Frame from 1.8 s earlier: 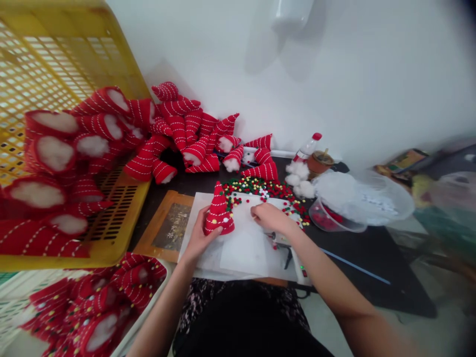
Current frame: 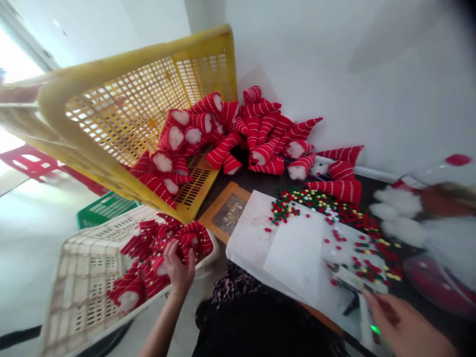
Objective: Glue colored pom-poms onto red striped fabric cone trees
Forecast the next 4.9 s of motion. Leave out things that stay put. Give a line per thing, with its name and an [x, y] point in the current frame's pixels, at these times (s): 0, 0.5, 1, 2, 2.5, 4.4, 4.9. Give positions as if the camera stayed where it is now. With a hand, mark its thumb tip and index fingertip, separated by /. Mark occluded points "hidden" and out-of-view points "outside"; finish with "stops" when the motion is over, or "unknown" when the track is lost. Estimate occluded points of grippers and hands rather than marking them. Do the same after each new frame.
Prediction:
red striped fabric cone tree: [216, 156] [216, 156] [286, 213] [322, 229] [326, 215] hidden [325, 216]
white hot glue gun: [357, 286] [361, 289] [405, 297] [363, 251] [394, 264] [372, 265] [386, 266]
left hand: [188, 250]/[176, 244] [239, 166]/[245, 161] [274, 216]/[284, 207] [319, 230]/[314, 221] [320, 226]/[315, 204] unknown
right hand: [364, 292]/[367, 296] [359, 309]/[369, 314] [378, 304]/[375, 299] [350, 255]/[343, 250] [373, 269]/[356, 263] [365, 274]/[354, 285] [372, 274]/[359, 269]

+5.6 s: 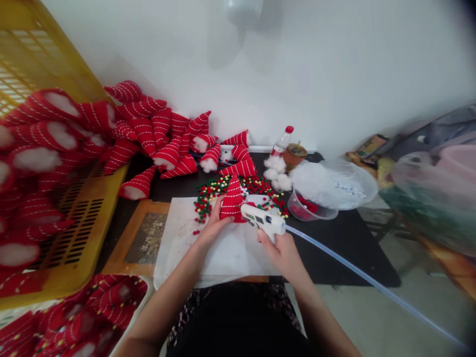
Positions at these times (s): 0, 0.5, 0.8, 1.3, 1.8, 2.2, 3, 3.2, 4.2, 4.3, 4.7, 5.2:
white hot glue gun: [264, 220] [265, 221] [270, 218] [272, 218] [271, 217] [278, 216] [254, 225] [254, 226] [253, 225] [253, 226] [264, 218] [264, 217]
right hand: [259, 231]/[259, 243] [260, 232]/[260, 243] [264, 229]/[260, 233] [266, 227]/[262, 239] [266, 228]/[264, 243] [270, 226]/[263, 229] [250, 237]/[249, 228] [250, 237]/[249, 228] [250, 237]/[247, 229] [251, 238]/[247, 231] [258, 229]/[254, 230] [258, 227]/[252, 227]

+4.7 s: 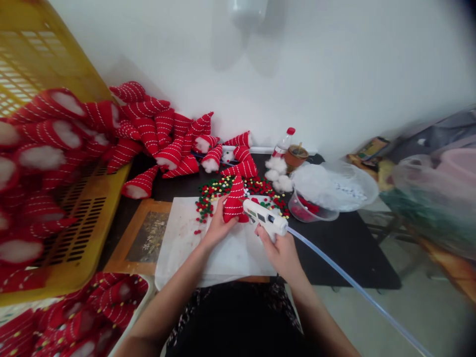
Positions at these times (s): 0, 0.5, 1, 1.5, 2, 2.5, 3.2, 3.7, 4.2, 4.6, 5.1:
white hot glue gun: [266, 218] [265, 217] [269, 217] [275, 215] [275, 215] [279, 214] [281, 214] [277, 217] [272, 213] stops
right hand: [260, 229]/[256, 230] [259, 227]/[253, 227] [262, 228]/[258, 227] [267, 225]/[261, 235] [267, 225]/[263, 237] [270, 224]/[263, 229] [271, 223]/[262, 226] [269, 225]/[262, 231] [264, 221]/[260, 231] [263, 221]/[261, 231] [263, 221]/[258, 226]

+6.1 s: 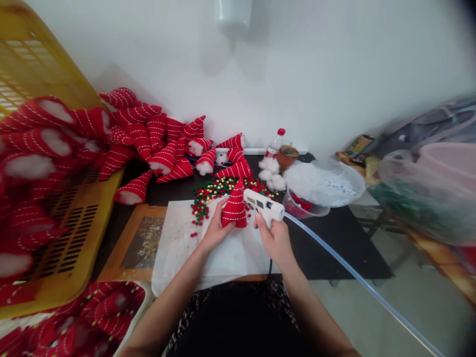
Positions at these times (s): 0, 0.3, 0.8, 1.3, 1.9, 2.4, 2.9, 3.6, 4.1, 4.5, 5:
red striped fabric cone tree: [234, 207] [235, 207] [224, 202] [216, 202] [214, 211] [214, 215] [214, 214] [198, 221] stops
white hot glue gun: [264, 207] [264, 207] [272, 220] [264, 244] [259, 243] stops
small red pom-pom: hidden hidden hidden hidden [238, 200] [214, 193] [215, 190] [193, 195] stops
left hand: [237, 222]/[229, 200] [237, 221]/[229, 200] [225, 214]/[215, 196] [219, 215]/[206, 199] [216, 226]/[205, 208] [217, 228]/[206, 209] [216, 228]/[206, 209] [201, 234]/[188, 219] stops
right hand: [256, 215]/[254, 226] [257, 215]/[253, 221] [268, 225]/[264, 232] [267, 230]/[272, 236] [238, 205]/[237, 205] [216, 194]/[214, 197] [218, 191]/[214, 193] [225, 192]/[222, 194] [217, 201]/[209, 195] [203, 212]/[199, 204] [220, 197]/[215, 194]

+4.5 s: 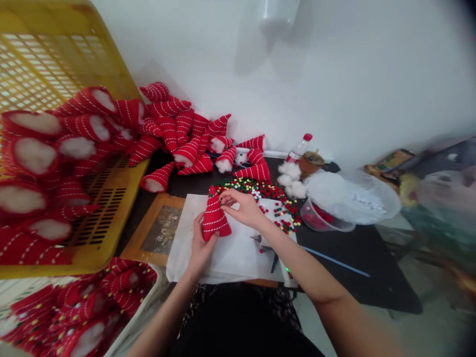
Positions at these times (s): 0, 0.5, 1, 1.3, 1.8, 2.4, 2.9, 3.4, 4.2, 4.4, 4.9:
small white pom-pom: hidden hidden hidden hidden hidden hidden hidden hidden hidden [260, 211] [222, 217]
right hand: [222, 208]/[219, 200] [238, 195]/[233, 192] [245, 202]/[244, 202] [238, 200]/[236, 201] [218, 212]/[216, 216] [260, 217]/[257, 219] [228, 226]/[226, 228] [225, 232]/[221, 233] [252, 219]/[247, 218] [268, 224]/[263, 226] [225, 219]/[220, 221]

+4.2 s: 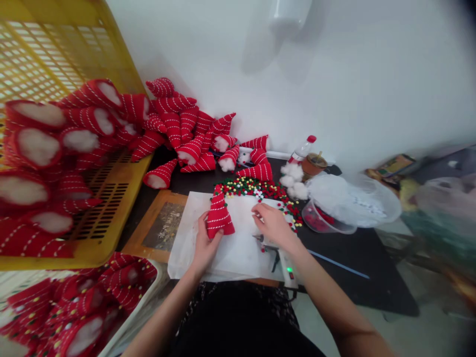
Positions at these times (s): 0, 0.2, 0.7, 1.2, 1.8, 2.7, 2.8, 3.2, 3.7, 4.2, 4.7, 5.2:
small white pom-pom: hidden [262, 210] [225, 215] stops
small yellow pom-pom: hidden hidden hidden hidden hidden hidden hidden [228, 196] [214, 218] stops
right hand: [255, 218]/[250, 217] [270, 223]/[264, 225] [228, 217]/[223, 219] [253, 188]/[248, 189] [235, 204]/[235, 203] [233, 199]/[231, 201] [237, 195]/[233, 197] [233, 198]/[230, 200] [215, 221]/[214, 227] [236, 190]/[230, 191] [231, 193]/[230, 194] [225, 200]/[221, 203]

